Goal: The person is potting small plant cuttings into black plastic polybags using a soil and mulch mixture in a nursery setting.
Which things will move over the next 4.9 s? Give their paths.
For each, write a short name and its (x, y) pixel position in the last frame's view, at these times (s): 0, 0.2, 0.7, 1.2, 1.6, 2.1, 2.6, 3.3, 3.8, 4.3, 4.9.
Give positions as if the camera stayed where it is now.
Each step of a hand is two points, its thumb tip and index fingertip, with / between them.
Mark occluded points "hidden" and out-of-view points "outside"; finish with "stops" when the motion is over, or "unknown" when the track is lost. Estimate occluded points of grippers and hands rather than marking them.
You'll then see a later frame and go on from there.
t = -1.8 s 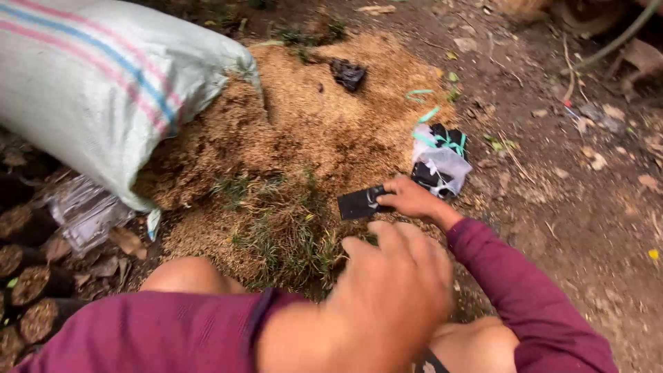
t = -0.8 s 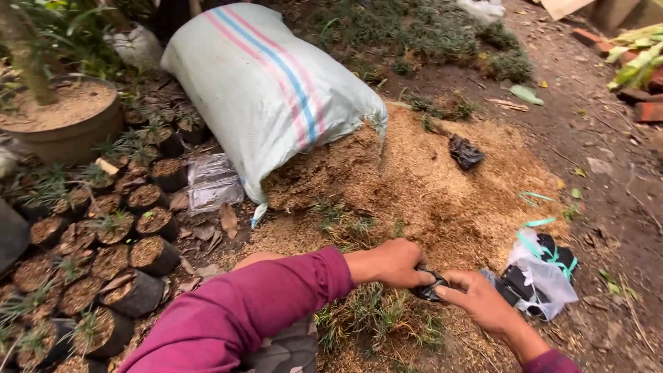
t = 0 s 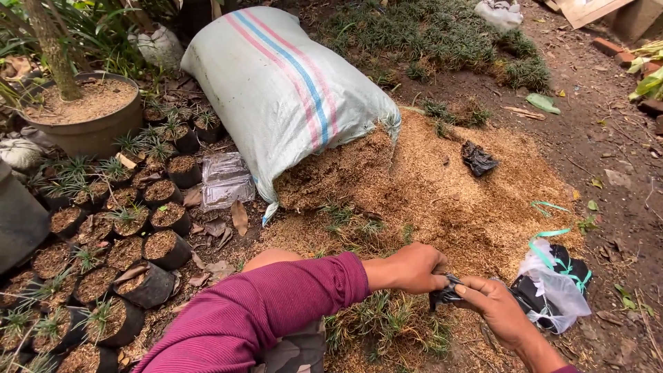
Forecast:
small black plastic polybag: (445, 291) (445, 282) (447, 275) (408, 203) (394, 195) (387, 193) (387, 190) (387, 194) (379, 199) (385, 206) (376, 204)
large clump of grassy cuttings: (390, 318) (390, 318) (390, 318) (390, 318) (390, 318) (380, 260) (412, 236) (431, 198) stops
medium clump of grassy cuttings: hidden hidden hidden (347, 283) (347, 283) (347, 283) (347, 283) (347, 283) (368, 257) hidden hidden
left hand: (441, 283)/(432, 286) (418, 280)/(426, 279) (440, 268)/(432, 270) (392, 207)/(400, 205) (379, 195)/(390, 194) (377, 194)/(385, 194) (373, 192)/(385, 191) (370, 199)/(379, 198) (368, 202)/(374, 200) (370, 207)/(368, 204) (360, 206)/(361, 204)
right hand: (458, 291)/(447, 293) (468, 288)/(459, 292) (468, 283)/(465, 290) (438, 302)/(448, 287) (377, 280)/(414, 279) (376, 284)/(386, 286) (427, 249)/(435, 256) (342, 301)/(341, 262) (374, 260)/(376, 249) (332, 280)/(341, 253) (330, 269)/(320, 261)

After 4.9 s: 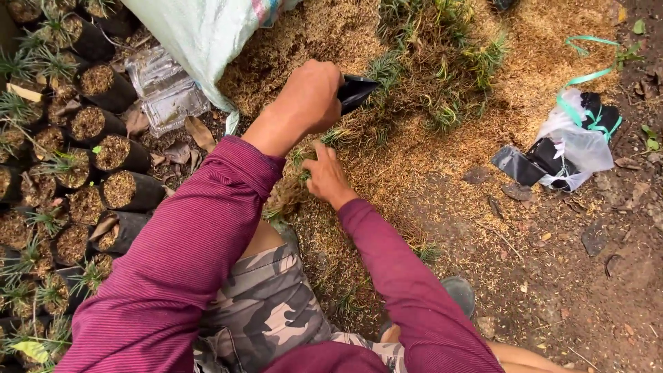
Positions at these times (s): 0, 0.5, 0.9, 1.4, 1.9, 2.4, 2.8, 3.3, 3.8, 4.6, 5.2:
small black plastic polybag: (355, 92) (358, 85) (359, 75) (364, 79) (370, 89) (370, 97) (368, 100) (366, 105) (368, 112) (365, 120) (375, 121)
small grassy cutting: (305, 169) (326, 146) hidden hidden hidden hidden hidden hidden hidden hidden hidden
green grassy tuft: (366, 242) (366, 242) (366, 242) (366, 242) (364, 238) (410, 100) hidden hidden hidden hidden hidden
small grassy cutting: (345, 306) (345, 306) (345, 306) (345, 306) (345, 306) (345, 306) (370, 256) (400, 193) (437, 180) stops
left hand: (333, 101)/(334, 97) (333, 94)/(340, 90) (331, 88)/(338, 78) (330, 92)/(340, 82) (343, 94)/(344, 85) (340, 102)/(345, 93) (341, 103)/(345, 96) (337, 112)/(341, 102) (332, 119)/(340, 111) (332, 125)/(342, 119) (338, 122)/(346, 120)
right hand: (317, 180)/(303, 173) (322, 154)/(322, 148) (340, 142)/(335, 115) (317, 145)/(318, 134) (377, 236)/(376, 227) (418, 120)/(454, 88) (357, 293)/(322, 284) (403, 197)/(401, 193) (325, 244)/(312, 217) (393, 200)/(392, 171) (422, 209)/(449, 222)

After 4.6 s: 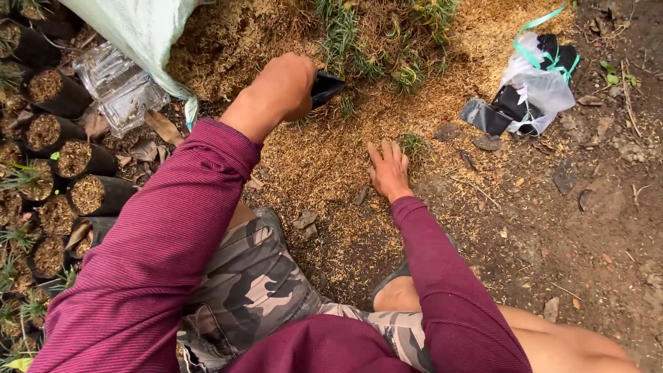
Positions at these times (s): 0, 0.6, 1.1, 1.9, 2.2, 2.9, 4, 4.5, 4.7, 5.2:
small black plastic polybag: (325, 88) (335, 87) (348, 123) (342, 176) (344, 184) (358, 169) (327, 158) (336, 171) stops
left hand: (291, 97)/(302, 90) (297, 93)/(306, 91) (333, 138)/(333, 129) (341, 191)/(336, 166) (348, 197)/(344, 171) (356, 188)/(355, 164) (323, 173)/(324, 150) (328, 183)/(333, 173) (332, 185)/(339, 176) (342, 178)/(342, 159)
right hand: (373, 170)/(368, 141) (401, 174)/(430, 184) (330, 205)/(327, 183) (388, 157)/(395, 154) (373, 157)/(382, 148) (353, 183)/(363, 155) (312, 211)/(317, 184) (352, 187)/(354, 179) (356, 167)/(355, 156) (341, 173)/(340, 156)

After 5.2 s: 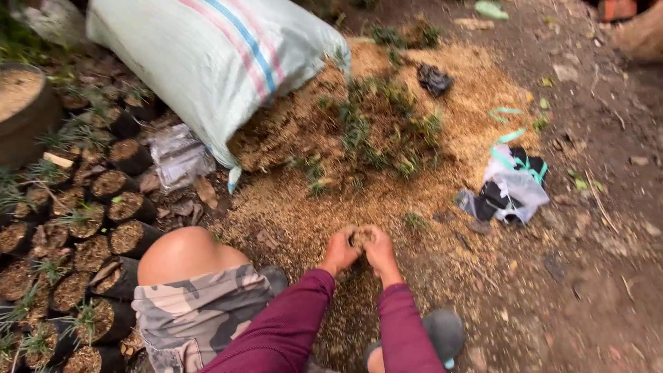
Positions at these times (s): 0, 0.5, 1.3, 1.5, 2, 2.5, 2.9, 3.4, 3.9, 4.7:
small black plastic polybag: (357, 241) (362, 240) (358, 221) (362, 232) (358, 241) (369, 240) (368, 241) (366, 242) (368, 238) (370, 243)
left hand: (360, 246)/(361, 231) (355, 242)/(355, 228) (353, 227)/(351, 209) (356, 236)/(356, 219) (359, 252)/(359, 232) (366, 254)/(362, 231) (367, 254)/(365, 232) (369, 255)/(367, 232) (368, 252)/(365, 228) (362, 236)/(363, 231)
right hand: (361, 240)/(361, 226) (371, 240)/(375, 232) (344, 259)/(372, 236) (364, 248)/(369, 227) (389, 227)/(388, 226) (381, 230)/(376, 223) (375, 240)/(376, 227) (373, 246)/(372, 235) (383, 244)/(378, 231) (380, 244)/(381, 239)

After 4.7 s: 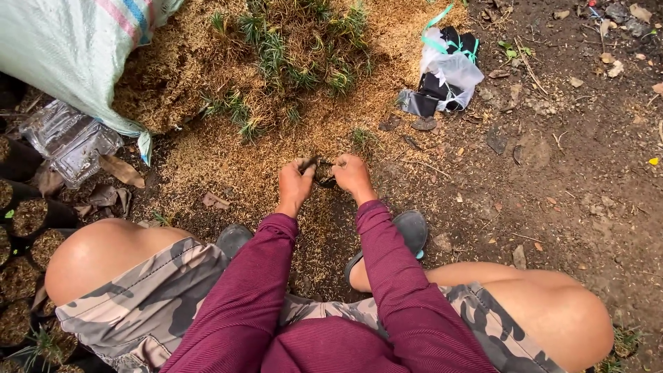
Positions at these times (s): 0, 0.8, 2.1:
left hand: (313, 167)/(312, 162) (307, 178)/(307, 181) (317, 188)/(319, 181)
right hand: (333, 170)/(333, 165) (332, 177)/(332, 173) (342, 181)/(344, 169)

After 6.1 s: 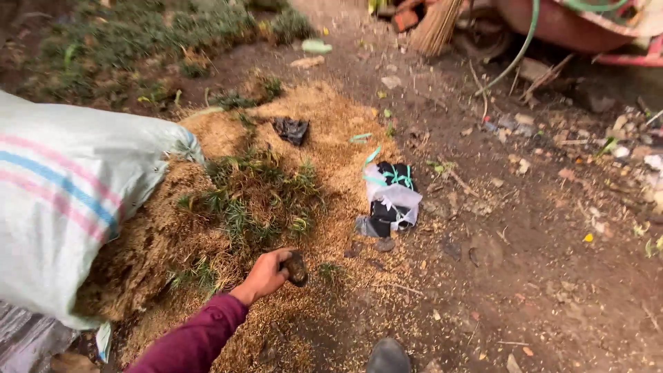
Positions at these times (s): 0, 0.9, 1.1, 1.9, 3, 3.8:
small black plastic polybag: (295, 268) (290, 371) (281, 366) (274, 359) (261, 345) (257, 332)
left hand: (287, 273)/(297, 264) outside/(288, 354) outside/(281, 353) (270, 371)/(274, 354) (257, 351)/(262, 339) (246, 344)/(246, 321)
right hand: (476, 370)/(478, 349) (392, 215)/(390, 120) (367, 147)/(378, 157) (290, 311)/(286, 253) (345, 360)/(345, 336) (274, 352)/(275, 319)

